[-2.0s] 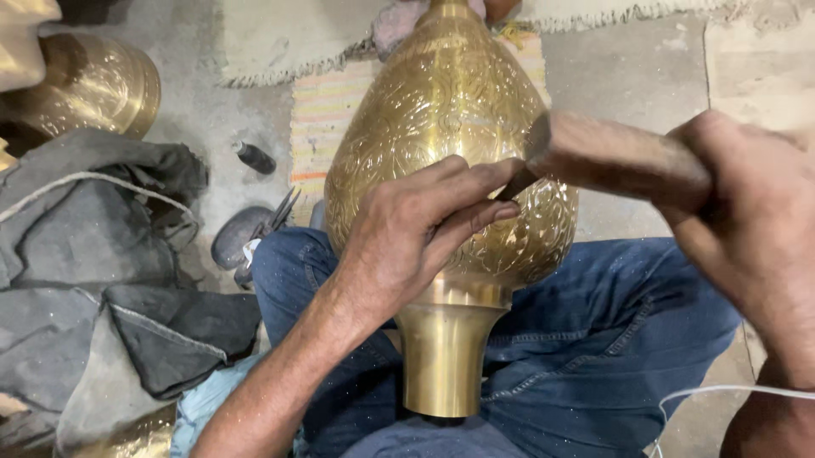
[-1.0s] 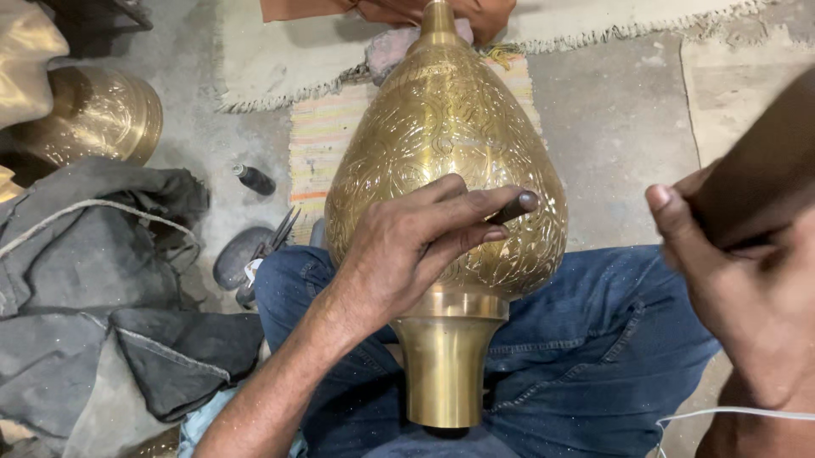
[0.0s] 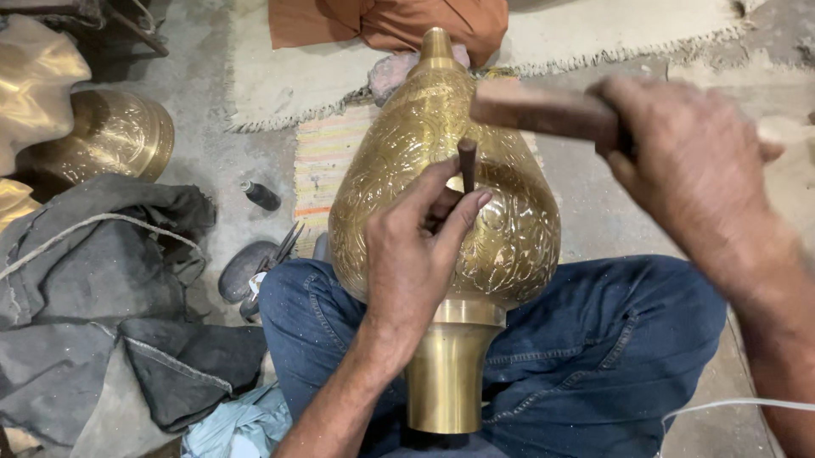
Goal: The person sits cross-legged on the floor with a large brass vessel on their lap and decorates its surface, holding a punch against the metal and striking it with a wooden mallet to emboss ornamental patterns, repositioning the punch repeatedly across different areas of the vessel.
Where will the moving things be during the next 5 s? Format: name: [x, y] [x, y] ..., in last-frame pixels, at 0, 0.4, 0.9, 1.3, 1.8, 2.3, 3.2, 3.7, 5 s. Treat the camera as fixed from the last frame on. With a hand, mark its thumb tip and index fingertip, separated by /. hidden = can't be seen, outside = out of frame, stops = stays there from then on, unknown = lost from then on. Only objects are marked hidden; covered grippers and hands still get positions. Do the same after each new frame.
wooden mallet stick: [573, 117] [555, 98] [559, 103] [557, 105] [559, 92] [610, 62] [608, 62] [551, 119] [579, 73]
left hand: [479, 203]/[462, 170] [477, 199]/[462, 170] [481, 198]/[470, 171] [479, 197]/[469, 174] [484, 198]/[472, 172] [484, 198]/[474, 163] [486, 196]/[475, 164] [486, 199]/[470, 187] [485, 205]/[473, 178]
right hand: [607, 139]/[613, 108] [594, 122]/[592, 79] [602, 120]/[592, 76] [605, 122]/[606, 89] [597, 123]/[597, 88] [601, 128]/[622, 103] [586, 123]/[593, 93] [581, 133]/[587, 100] [592, 131]/[600, 96]

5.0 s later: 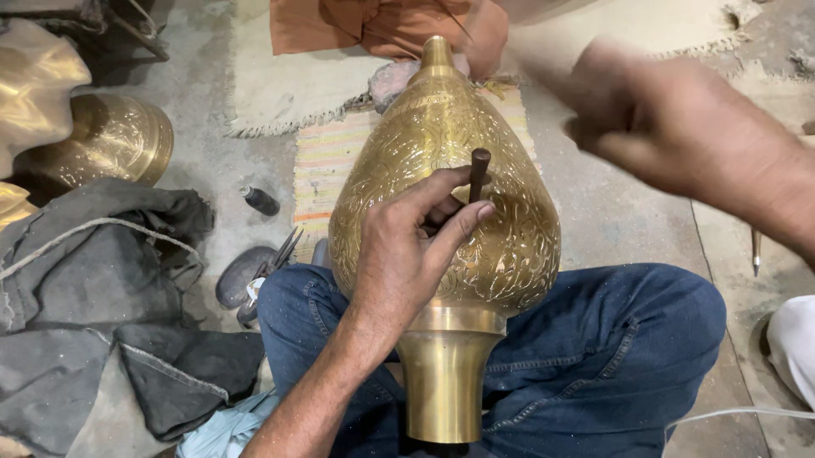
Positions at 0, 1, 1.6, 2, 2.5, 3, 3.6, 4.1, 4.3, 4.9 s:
dark metal punch: [478, 181] [477, 179] [474, 184] [470, 179] [466, 180] [464, 179] [464, 184] [461, 187] [459, 189] [454, 187]
wooden mallet stick: [579, 83] [551, 108] [538, 124] [534, 125] [524, 116] [519, 102] [523, 125] [517, 124] [510, 127] [541, 52]
left hand: [485, 212]/[473, 186] [484, 214]/[471, 187] [481, 210]/[470, 190] [480, 207]/[461, 198] [475, 207]/[461, 200] [473, 211]/[461, 194] [474, 211]/[464, 189] [468, 212]/[460, 183] [469, 215]/[458, 185] [465, 215]/[457, 195]
right hand: [592, 140]/[599, 105] [572, 153]/[583, 123] [576, 137]/[582, 102] [573, 139]/[574, 107] [578, 125]/[579, 91] [561, 125]/[570, 98] [569, 139]/[564, 102] [568, 122]/[576, 99] [549, 127]/[544, 96] [554, 134]/[577, 112]

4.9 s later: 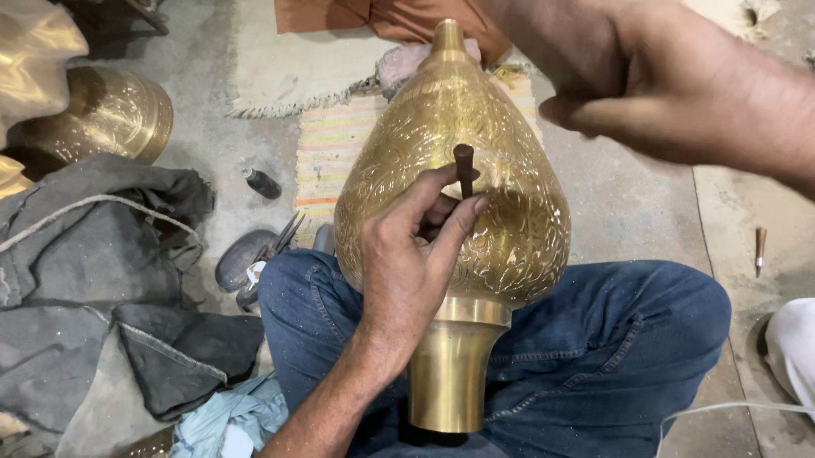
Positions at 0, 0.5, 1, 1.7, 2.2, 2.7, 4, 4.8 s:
dark metal punch: [465, 176] [467, 176] [464, 178] [465, 178] [462, 178] [468, 188] hidden [320, 234]
wooden mallet stick: [560, 38] [568, 42] [593, 42] [586, 40] [575, 44] [523, 127] [528, 125] [592, 226]
left hand: [475, 205]/[467, 184] [476, 207]/[466, 184] [473, 208]/[462, 181] [476, 208]/[465, 187] [471, 209]/[461, 181] [477, 215]/[466, 204] [419, 221]/[403, 201] [329, 237]/[324, 229]
right hand: [570, 125]/[594, 102] [568, 119]/[570, 91] [564, 116]/[577, 84] [573, 112]/[583, 87] [558, 114]/[537, 86] [578, 135]/[584, 104] [554, 159]/[570, 122] [576, 212]/[561, 227]

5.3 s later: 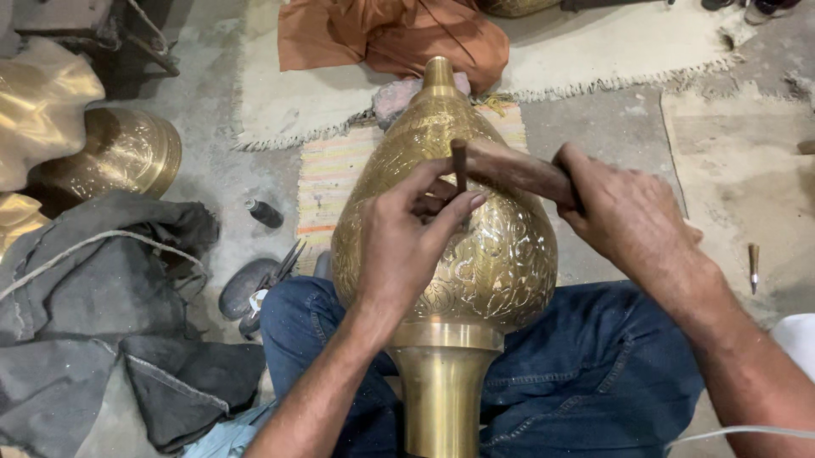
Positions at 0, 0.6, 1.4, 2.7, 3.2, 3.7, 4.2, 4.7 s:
dark metal punch: [460, 170] [477, 173] [481, 180] [480, 186] [481, 183] stops
wooden mallet stick: [541, 178] [568, 117] [589, 88] [557, 133] [564, 87] [572, 79] [580, 94] [563, 105]
left hand: [473, 202]/[464, 174] [486, 204]/[479, 176] [489, 209]/[479, 180] [484, 212]/[472, 186] stops
right hand: [557, 199]/[570, 169] [575, 151]/[581, 116] [600, 160]/[613, 137] [586, 151]/[585, 119] [572, 139]/[599, 113] [561, 149]/[569, 119] [554, 152]/[554, 128] [552, 157]/[556, 126]

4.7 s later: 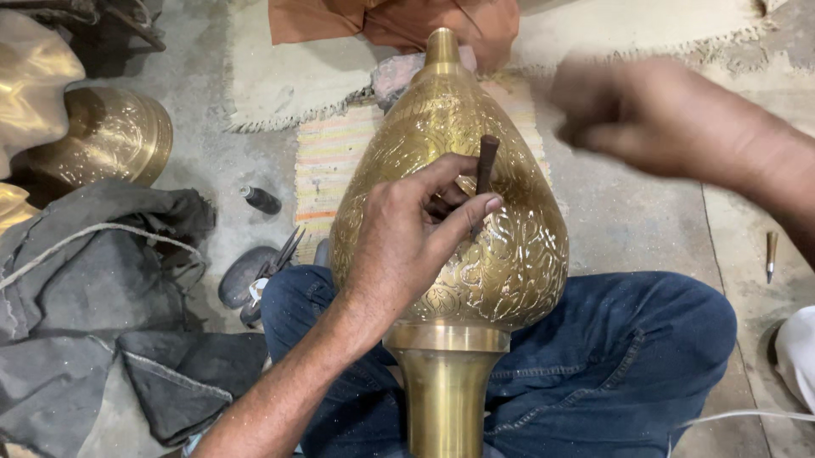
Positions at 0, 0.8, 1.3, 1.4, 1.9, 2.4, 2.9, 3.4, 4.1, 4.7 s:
dark metal punch: [485, 172] [480, 171] [473, 172] [473, 173] [449, 175] [442, 177] [439, 179] stops
wooden mallet stick: [579, 87] [551, 78] [562, 40] [534, 114] [505, 106] [496, 101] [493, 94] [484, 91] [501, 27] [494, 112]
left hand: [492, 204]/[479, 173] [488, 203]/[478, 177] [483, 205]/[476, 179] [483, 205]/[470, 183] [459, 205]/[454, 188] [456, 204]/[447, 185] [453, 206]/[444, 187] [455, 208]/[446, 193] [455, 208]/[449, 186] [458, 210]/[450, 199]
right hand: [566, 144]/[571, 110] [564, 126]/[587, 94] [565, 125]/[575, 100] [572, 133]/[577, 101] [555, 115]/[523, 71] [552, 112]/[532, 71] [548, 107]/[536, 73] [540, 111]/[535, 84] [517, 110]/[517, 47] [520, 104]/[505, 62]

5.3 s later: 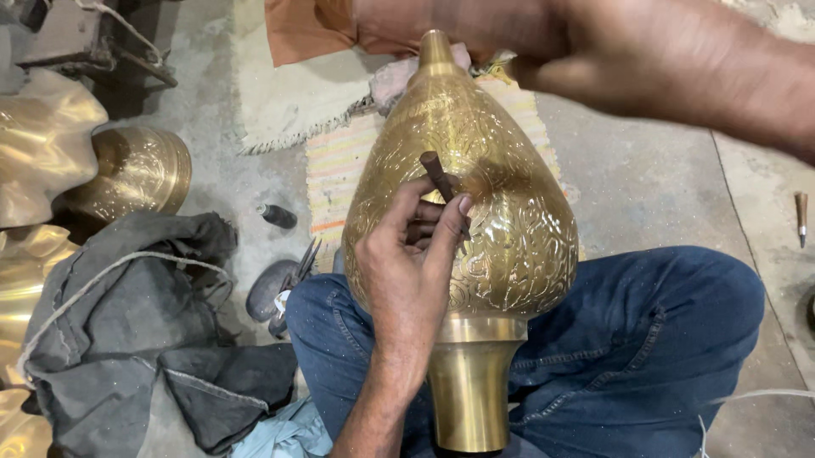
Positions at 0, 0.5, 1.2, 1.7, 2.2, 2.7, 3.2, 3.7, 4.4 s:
wooden mallet stick: [471, 19] [476, 30] [494, 113] [480, 116] [477, 119] [464, 112] [461, 71] [485, 37] [466, 42]
left hand: [459, 205]/[448, 188] [455, 207]/[447, 190] [461, 211]/[446, 200] [462, 210]/[454, 201] [463, 210]/[451, 202] [461, 212]/[450, 211] [463, 216]/[451, 208] [456, 213]/[446, 199] [458, 215]/[450, 202]
right hand: [530, 87]/[527, 47] [529, 98]/[539, 66] [540, 106]/[543, 81] [499, 103]/[501, 71] [520, 104]/[514, 72] [528, 112]/[507, 62] [523, 126]/[505, 79] [531, 106]/[532, 67] [538, 125]/[532, 66]

